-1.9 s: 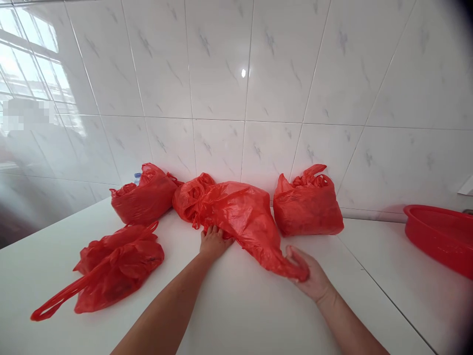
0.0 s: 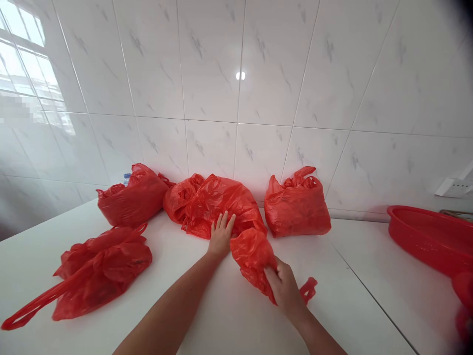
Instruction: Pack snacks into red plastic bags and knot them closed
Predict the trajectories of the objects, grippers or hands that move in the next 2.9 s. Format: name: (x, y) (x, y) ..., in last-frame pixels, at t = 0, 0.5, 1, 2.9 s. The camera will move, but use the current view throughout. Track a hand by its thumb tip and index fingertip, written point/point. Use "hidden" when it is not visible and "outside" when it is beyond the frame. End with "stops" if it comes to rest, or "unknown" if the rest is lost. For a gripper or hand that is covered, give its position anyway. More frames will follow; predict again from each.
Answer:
red plastic bag: (256, 258) (246, 283) (250, 264) hidden
left hand: (234, 235)/(233, 217) (235, 304)/(236, 263) (193, 272)/(197, 265) unknown
right hand: (265, 265)/(267, 276) (251, 264)/(252, 276) (275, 253)/(271, 254) unknown

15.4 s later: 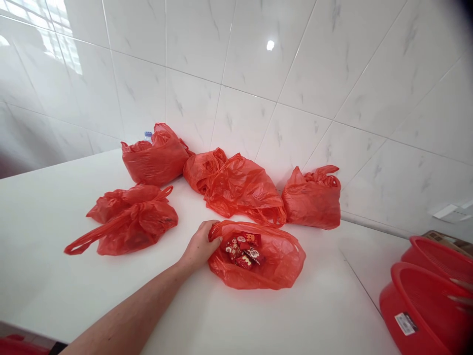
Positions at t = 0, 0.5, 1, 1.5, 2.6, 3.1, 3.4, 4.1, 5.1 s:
red and yellow snack packet: hidden hidden (359, 255) (252, 241) (264, 242) (263, 244) (263, 242) (262, 238) (265, 245)
left hand: (219, 237)/(220, 224) (218, 237)/(220, 224) (219, 237)/(220, 223) (218, 235)/(219, 220) (233, 248)/(240, 246) (232, 247)/(238, 245) (231, 247)/(238, 245) (232, 246)/(237, 244) (222, 240)/(223, 219)

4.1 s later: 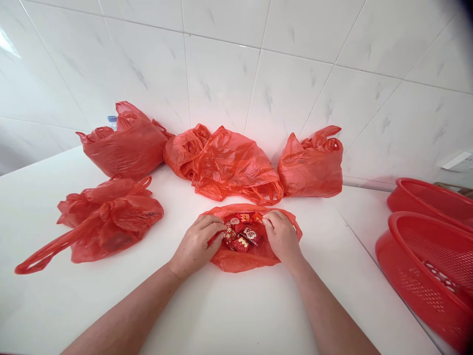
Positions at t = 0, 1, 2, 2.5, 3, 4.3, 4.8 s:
red plastic bag: (248, 243) (250, 241) (251, 235) (248, 233) (263, 241) (259, 264) (257, 263)
left hand: (222, 233)/(228, 231) (213, 228)/(211, 205) (203, 221)/(205, 210) (201, 202)/(198, 205) (250, 184)/(246, 178) (263, 234)/(265, 221) (253, 230)/(257, 230)
right hand: (268, 219)/(263, 224) (284, 218)/(286, 217) (313, 216)/(312, 197) (310, 209)/(308, 211) (323, 203)/(324, 213) (265, 217)/(263, 232) (267, 217)/(259, 230)

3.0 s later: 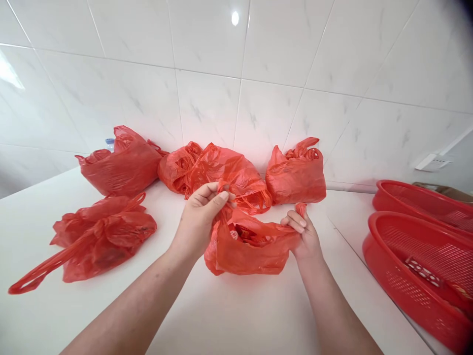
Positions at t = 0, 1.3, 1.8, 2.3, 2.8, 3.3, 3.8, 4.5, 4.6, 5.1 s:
red plastic bag: (248, 247) (249, 271) (247, 271) (248, 269) (250, 263) (252, 253) (266, 247) (231, 240) (217, 235) (138, 235)
left hand: (229, 194)/(227, 189) (248, 241)/(250, 228) (241, 238)/(245, 238) (237, 237)/(240, 242) (242, 238)/(241, 244) (236, 233)/(235, 240) (241, 240)/(242, 244) (214, 236)/(226, 227) (200, 230)/(212, 218) (159, 217)/(163, 198)
right hand: (302, 207)/(303, 217) (250, 224)/(250, 239) (253, 225)/(247, 237) (245, 241)/(241, 234) (257, 238)/(249, 233) (269, 222)/(269, 220) (282, 224)/(281, 221) (260, 223)/(259, 224) (260, 223)/(258, 224) (253, 220)/(251, 206)

